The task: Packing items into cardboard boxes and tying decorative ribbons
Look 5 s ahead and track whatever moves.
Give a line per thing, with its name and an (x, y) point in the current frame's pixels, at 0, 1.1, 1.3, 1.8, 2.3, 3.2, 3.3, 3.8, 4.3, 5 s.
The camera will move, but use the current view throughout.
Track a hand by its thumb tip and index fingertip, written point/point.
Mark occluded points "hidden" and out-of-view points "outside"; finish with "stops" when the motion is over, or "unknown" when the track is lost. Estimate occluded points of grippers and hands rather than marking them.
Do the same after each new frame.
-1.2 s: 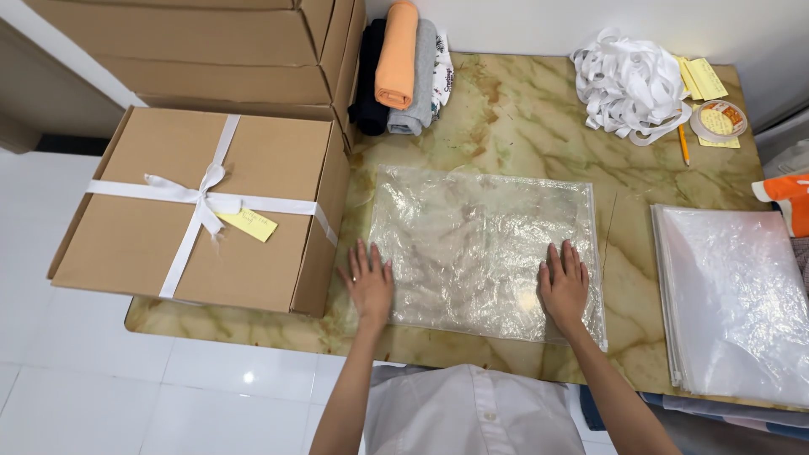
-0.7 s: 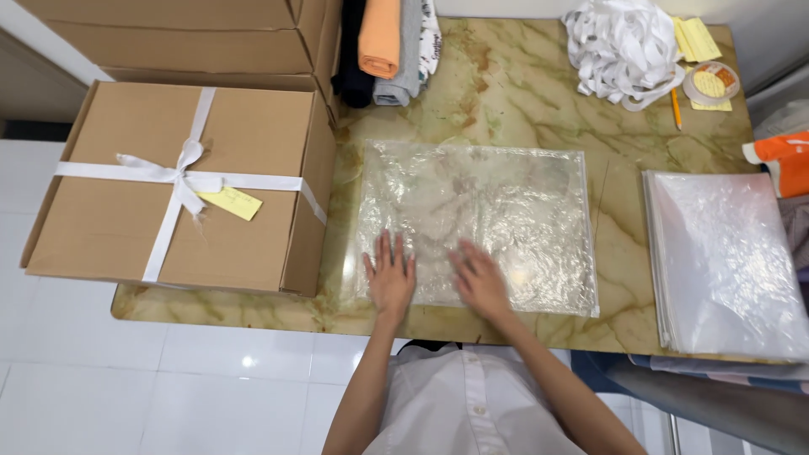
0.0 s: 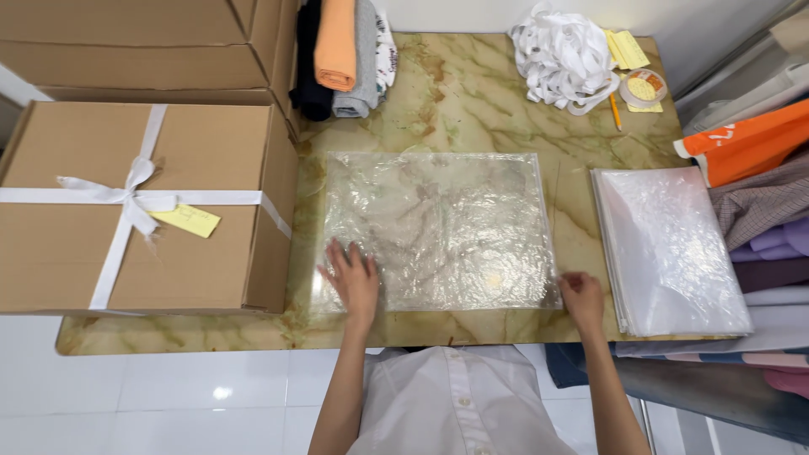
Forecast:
clear plastic bag: (437, 231) (429, 233) (424, 227) (419, 225) (396, 231) (427, 219) (433, 217) (426, 207) stops
left hand: (369, 257)/(354, 243) (492, 226)/(495, 238) (485, 232)/(485, 243) (387, 184)/(400, 174) (386, 209)/(386, 205) (383, 206)/(377, 207) (387, 204)/(381, 207) (391, 183)/(392, 162) (384, 179)/(375, 168) (405, 167)/(398, 149)
right hand: (552, 277)/(563, 272) (496, 222)/(497, 238) (506, 200)/(503, 213) (542, 161)/(536, 170) (481, 161)/(477, 171) (473, 193)/(474, 193) (481, 190)/(489, 189) (437, 161)/(439, 141) (439, 155)/(451, 131) (439, 161)/(447, 140)

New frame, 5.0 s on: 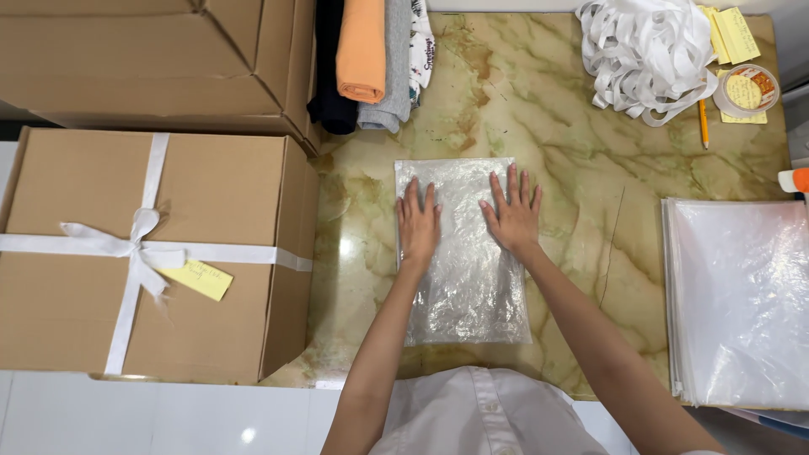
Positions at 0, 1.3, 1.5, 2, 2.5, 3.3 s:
clear plastic bag: (463, 250) (463, 250) (463, 250) (475, 266) (709, 327) (750, 314)
left hand: (439, 206)/(432, 183) (460, 311)/(457, 281) (430, 296)/(414, 269) (436, 254)/(436, 251) (663, 315)/(664, 301) (692, 301)/(668, 298)
right hand: (480, 202)/(491, 173) (482, 295)/(479, 268) (496, 289)/(507, 265) (523, 281)/(522, 278) (783, 370)/(787, 362) outside

